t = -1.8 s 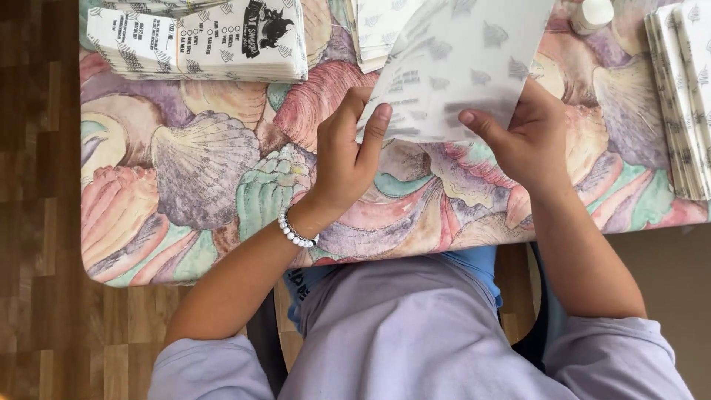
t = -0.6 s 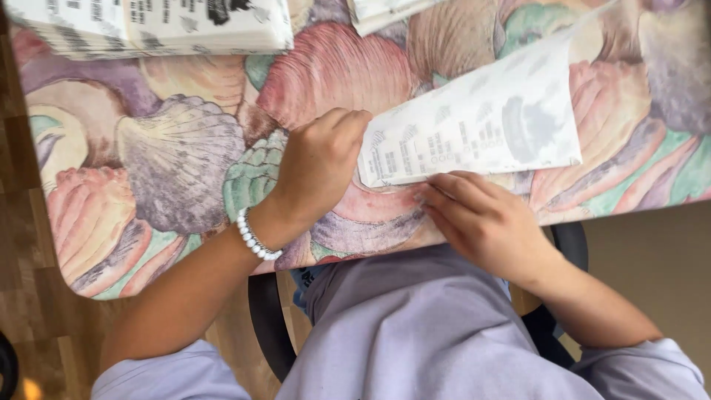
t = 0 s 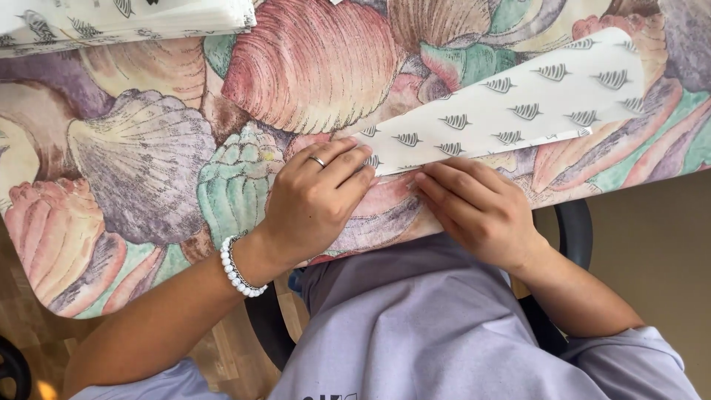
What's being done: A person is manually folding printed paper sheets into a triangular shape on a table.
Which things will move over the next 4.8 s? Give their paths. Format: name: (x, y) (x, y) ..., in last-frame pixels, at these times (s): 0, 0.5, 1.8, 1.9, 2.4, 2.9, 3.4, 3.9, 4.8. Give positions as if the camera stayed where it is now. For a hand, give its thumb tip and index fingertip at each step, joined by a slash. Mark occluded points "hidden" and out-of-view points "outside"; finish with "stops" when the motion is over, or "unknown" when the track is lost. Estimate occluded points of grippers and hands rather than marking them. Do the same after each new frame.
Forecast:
white leaf-printed wrapper paper: (500, 109) (493, 114) (490, 120) (489, 123) (481, 123) (476, 125) (480, 121) (495, 110) (468, 110)
left hand: (377, 173)/(372, 168) (373, 172)/(374, 169) (361, 171)/(378, 172) (361, 169)/(377, 172) (381, 180)/(386, 174) (380, 176)/(391, 168) (371, 174)/(386, 171) (382, 177)/(384, 174) (374, 182)/(415, 170)
right hand: (423, 190)/(417, 180) (428, 170)/(423, 168) (457, 160)/(444, 155) (458, 162)/(442, 156) (498, 157)/(479, 152) (515, 156)/(505, 149) (450, 172)/(443, 165) (406, 158)/(403, 123) (516, 147)/(504, 144)

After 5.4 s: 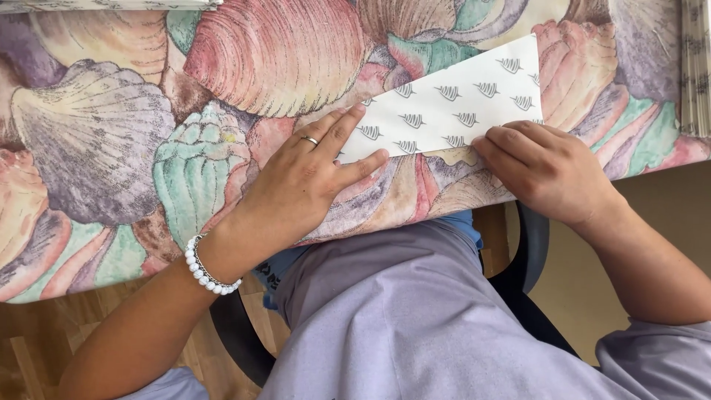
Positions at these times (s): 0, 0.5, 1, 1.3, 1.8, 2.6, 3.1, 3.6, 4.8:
white leaf-printed wrapper paper: (439, 109) (448, 99) (443, 123) (429, 140) (455, 128) outside stops
left hand: (321, 167)/(383, 153) (332, 166)/(383, 156) (357, 155)/(365, 158) (376, 121)/(369, 99) (375, 107)/(355, 107) outside outside outside outside
right hand: (483, 148)/(480, 141) (387, 151)/(379, 91) (449, 81)/(454, 51) (401, 105)/(409, 88) (638, 52)/(677, 1) outside outside outside outside

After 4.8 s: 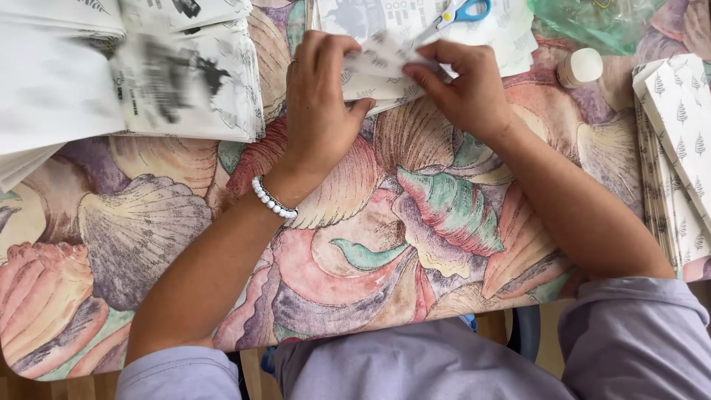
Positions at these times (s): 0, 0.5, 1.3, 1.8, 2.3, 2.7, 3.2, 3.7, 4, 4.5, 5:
white leaf-printed wrapper paper: (400, 50) (383, 92) (321, 204) (381, 180) (415, 192) (399, 189) (416, 183) (417, 202) (415, 203) (397, 207) (403, 208)
blue-handled scissors: (450, 17) (425, 36) (410, 56) (410, 56) (410, 56) hidden hidden hidden hidden hidden hidden
left hand: (381, 97)/(356, 54) (343, 65)/(302, 17) (273, 236)/(268, 193) (292, 190)/(290, 169) (311, 242)/(312, 214) (308, 217)/(311, 218) (323, 249)/(317, 225) (310, 271)/(313, 228) (298, 260)/(309, 246) (294, 263)/(298, 246) (289, 253)/(297, 242)
right hand: (406, 69)/(413, 56) (428, 46)/(425, 28) (413, 183)/(417, 118) (439, 194)/(469, 151) (486, 216)/(551, 177) (476, 226)/(529, 178) (489, 217)/(549, 185) (500, 237)/(545, 194) (492, 228)/(535, 199) (471, 229)/(511, 200) (483, 228)/(523, 201)

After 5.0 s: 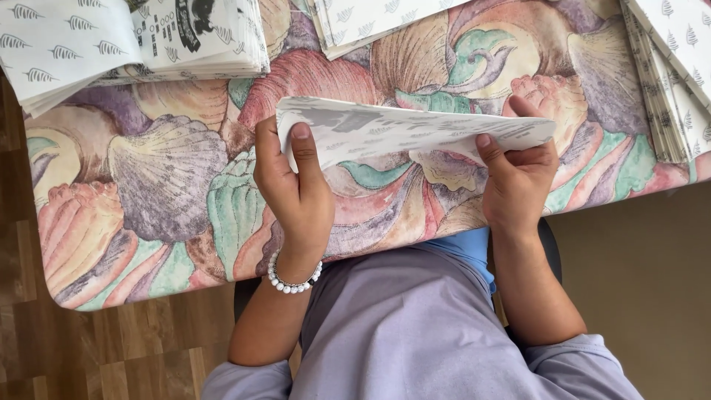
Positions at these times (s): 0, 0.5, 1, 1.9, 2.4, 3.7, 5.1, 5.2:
white leaf-printed wrapper paper: (405, 131) (398, 121) (390, 134) (396, 142) (411, 175) (404, 173) (414, 173) (417, 172)
left hand: (297, 129)/(305, 127) (314, 128)/(304, 133) (316, 136)/(307, 137) (309, 157)/(315, 157) (325, 132)/(291, 87) (334, 110)/(341, 109) (348, 137)/(363, 106) (350, 139)/(363, 107)
right hand: (483, 134)/(519, 101) (491, 132)/(601, 79) (463, 80)/(463, 79) (450, 68)/(450, 73) (420, 93)/(418, 95) (421, 108)/(382, 108) (434, 105)/(402, 108) (466, 93)/(425, 101)

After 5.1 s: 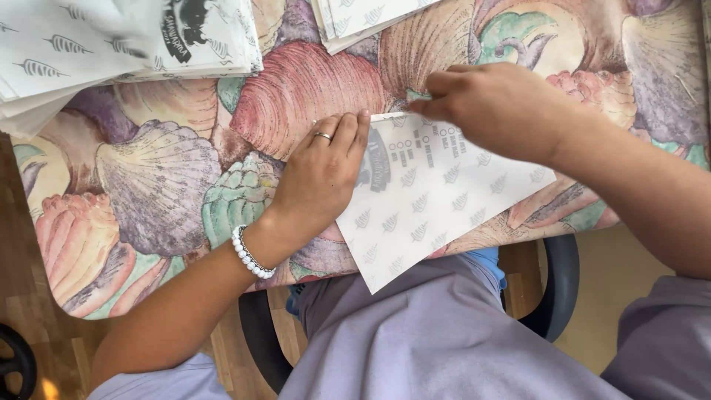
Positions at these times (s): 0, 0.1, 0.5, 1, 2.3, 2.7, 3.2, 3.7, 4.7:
left hand: (349, 147)/(365, 112) (351, 150)/(366, 113) (350, 148)/(376, 107) (353, 151)/(386, 115) (368, 153)/(416, 109) (370, 150)/(414, 109) (371, 153)/(403, 112) (376, 153)/(410, 109) (428, 137)/(421, 94)
right hand: (449, 108)/(412, 109) (487, 95)/(438, 102) (515, 116)/(452, 101) (492, 123)/(420, 107) (510, 107)/(507, 126) (554, 108)/(540, 114) (494, 118)/(481, 113) (440, 129)/(429, 111) (502, 122)/(496, 126)

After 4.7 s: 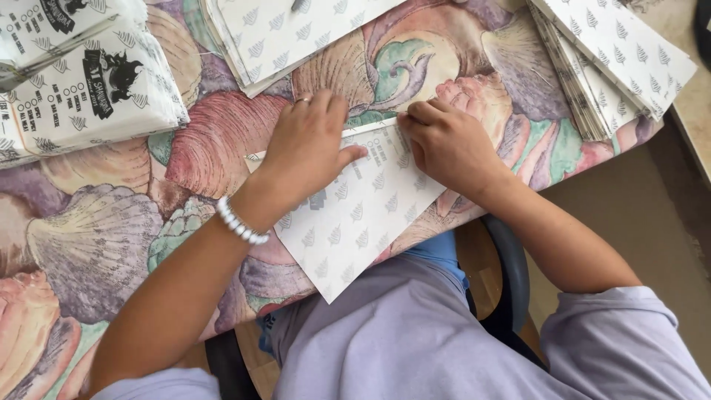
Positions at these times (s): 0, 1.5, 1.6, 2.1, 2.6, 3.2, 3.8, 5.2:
white leaf-printed wrapper paper: (355, 200) (367, 163) (366, 160) (363, 154) (370, 142) (358, 139) (371, 149) (374, 159)
left hand: (354, 153)/(339, 118) (273, 167)/(262, 133) (276, 162)/(274, 138) (270, 158)/(279, 149) (258, 156)/(266, 149) (252, 163)/(259, 157) (296, 217)/(299, 206) (298, 230)/(315, 218)
right hand: (411, 129)/(409, 132) (364, 107)/(373, 108) (359, 108)/(369, 109) (354, 108)/(344, 98) (456, 92)/(461, 35) (428, 106)/(454, 50) (332, 239)/(327, 222) (396, 185)/(384, 182)

